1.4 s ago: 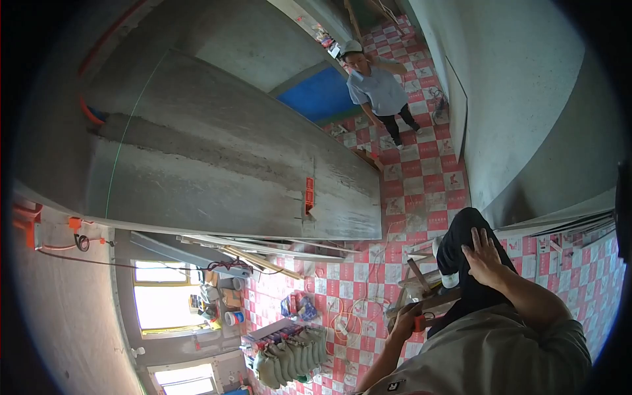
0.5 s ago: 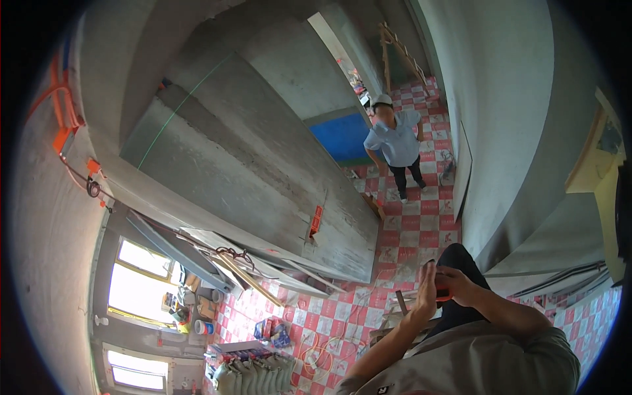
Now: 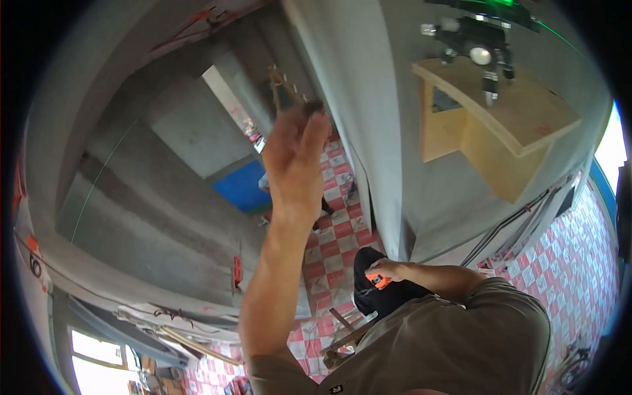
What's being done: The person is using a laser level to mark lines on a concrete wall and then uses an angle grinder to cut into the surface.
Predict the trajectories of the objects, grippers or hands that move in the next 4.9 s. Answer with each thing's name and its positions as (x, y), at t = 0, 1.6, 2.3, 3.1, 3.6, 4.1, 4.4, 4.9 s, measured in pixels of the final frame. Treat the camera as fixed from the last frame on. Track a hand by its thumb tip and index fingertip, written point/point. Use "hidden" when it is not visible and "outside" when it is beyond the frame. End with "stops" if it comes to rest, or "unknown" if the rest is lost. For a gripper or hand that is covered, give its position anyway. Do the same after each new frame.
orange tape measure: (379, 279) (383, 281) (379, 281) (357, 257) (444, 135) (452, 137) (453, 133) (457, 134)
red laser level with adjustable base: (481, 15) (487, 10) (475, 9) (462, 7) (475, 3) (459, 6) (457, 4) (448, 4)
left hand: (318, 118)/(323, 116) (452, 69)/(447, 60) (362, 262)/(360, 258) (347, 237)/(350, 238) (475, 108)/(450, 97) (477, 106)/(461, 101) stops
right hand: (366, 271)/(368, 276) (367, 276)/(369, 280) (370, 269)/(373, 276) (460, 334)/(425, 316) unknown

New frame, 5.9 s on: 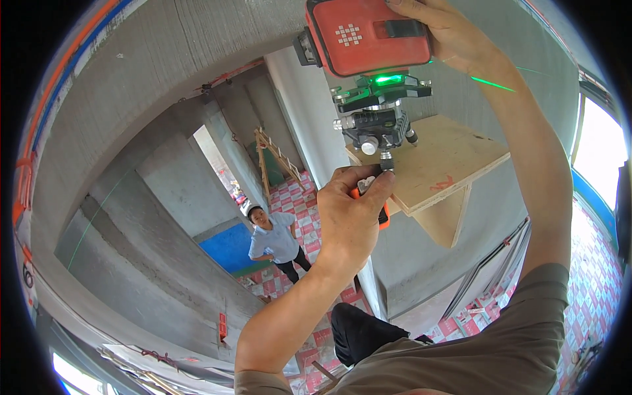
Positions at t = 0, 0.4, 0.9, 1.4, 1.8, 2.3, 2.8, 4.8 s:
orange tape measure: (375, 202) (371, 215) (342, 238) (346, 243) (372, 203) (382, 213) (381, 213) (312, 346)
red laser level with adjustable base: (380, 82) (378, 82) (380, 82) (385, 80) (379, 81) (393, 79) (398, 80) (405, 89)
left hand: (385, 176)/(380, 174) (382, 184)/(375, 167) (346, 210)/(344, 204) (349, 214)/(349, 206) (389, 174)/(384, 169) (399, 185)/(392, 180) (401, 184)/(392, 178) (301, 334)/(304, 337)
right hand: outside outside/(366, 0) outside outside outside/(367, 7) outside outside (424, 352)/(424, 327)

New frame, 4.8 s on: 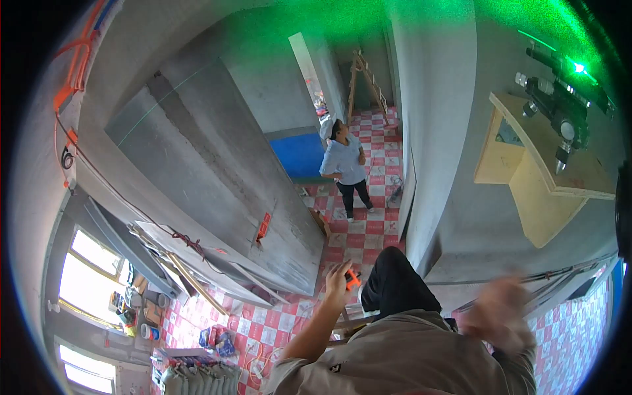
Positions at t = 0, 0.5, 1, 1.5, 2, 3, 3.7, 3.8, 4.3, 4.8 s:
orange tape measure: (351, 279) (350, 299) (397, 262) (470, 194) (507, 181) (508, 185) (509, 187) stops
red laser level with adjustable base: (571, 81) (571, 81) (571, 81) (571, 81) (569, 70) (553, 61) (549, 60) (551, 61) (554, 63) (555, 64)
left hand: (347, 263)/(348, 267) (349, 285)/(351, 288) (405, 242)/(406, 244) (492, 173)/(489, 166) (536, 159)/(525, 145) (531, 163)/(525, 156) (529, 162)/(523, 158) (529, 163)/(523, 158) (537, 168)/(531, 165) (537, 167)/(532, 160)
right hand: (472, 340)/(490, 314) (397, 294)/(391, 273) (562, 285)/(571, 284) unknown

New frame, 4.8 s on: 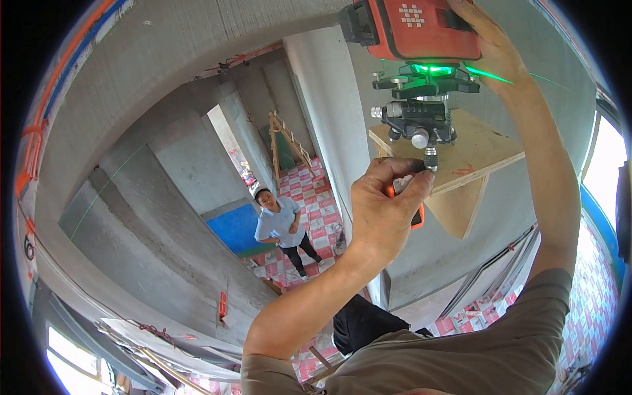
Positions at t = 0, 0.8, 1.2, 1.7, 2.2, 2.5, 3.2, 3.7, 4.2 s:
orange tape measure: (410, 204) (406, 211) (409, 209) (408, 211) (408, 210) (409, 212) (411, 208) (400, 209) (366, 246)
left hand: (426, 176)/(421, 171) (427, 199)/(411, 173) (431, 197)/(416, 172) (431, 198)/(417, 173) (433, 198)/(417, 172) (433, 201)/(418, 169) (438, 201)/(419, 169) (434, 202)/(412, 168) (382, 237)/(363, 217)
right hand: outside outside outside outside outside outside (566, 101)/(572, 70) (451, 303)/(505, 300) (390, 297)/(406, 266)

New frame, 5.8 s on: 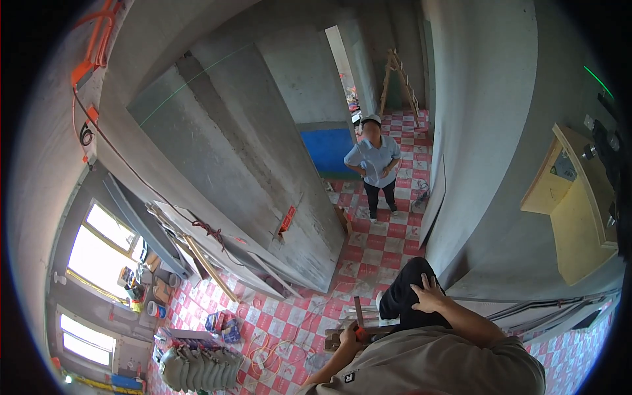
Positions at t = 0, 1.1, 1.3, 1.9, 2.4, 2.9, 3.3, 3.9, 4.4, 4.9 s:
orange tape measure: (360, 335) (365, 334) (363, 334) (369, 323) (375, 315) (375, 312) (382, 303) (398, 306) (381, 317) (379, 309)
left hand: (354, 321)/(356, 324) (365, 327)/(361, 327) (365, 327)/(362, 327) (362, 310)/(364, 314) (367, 303)/(371, 305) (375, 306)/(378, 303) (372, 308)/(382, 309) (368, 333)/(360, 321) (345, 337)/(339, 333) (342, 333)/(336, 330)

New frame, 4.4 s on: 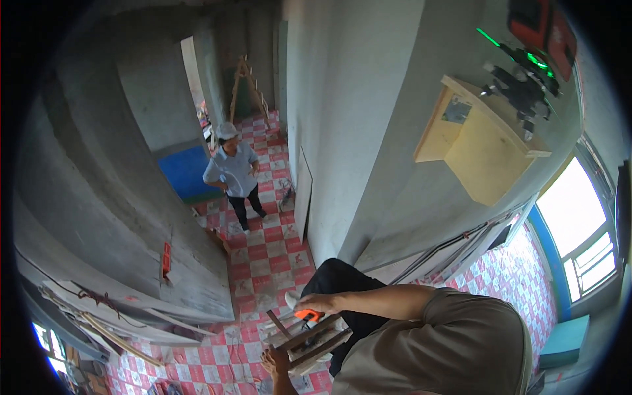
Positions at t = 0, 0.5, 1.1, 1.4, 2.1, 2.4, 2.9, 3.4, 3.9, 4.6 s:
orange tape measure: (307, 315) (297, 308) (303, 345) (303, 345) (303, 345) (303, 345) (303, 345) (303, 345) hidden hidden
green cordless power tool: hidden (308, 327) (308, 335) (307, 338) (323, 334) (285, 320) (256, 321) (254, 306) (232, 304) (239, 321)
left hand: (281, 349)/(272, 348) (277, 347)/(269, 346) (280, 346)/(269, 340) (279, 349)/(268, 343) (278, 345)/(265, 340) (277, 342)/(269, 342) (277, 346)/(267, 344) (271, 342)/(266, 341) (268, 340)/(263, 341) (224, 332)/(233, 315)
right hand: (294, 308)/(294, 315) (299, 316)/(306, 306) (313, 347)/(304, 348) (314, 340)/(307, 341) (328, 333)/(326, 328) (291, 319)/(287, 314) (256, 320)/(254, 319) (251, 303)/(250, 302) (226, 301)/(225, 299) (233, 320)/(233, 319)

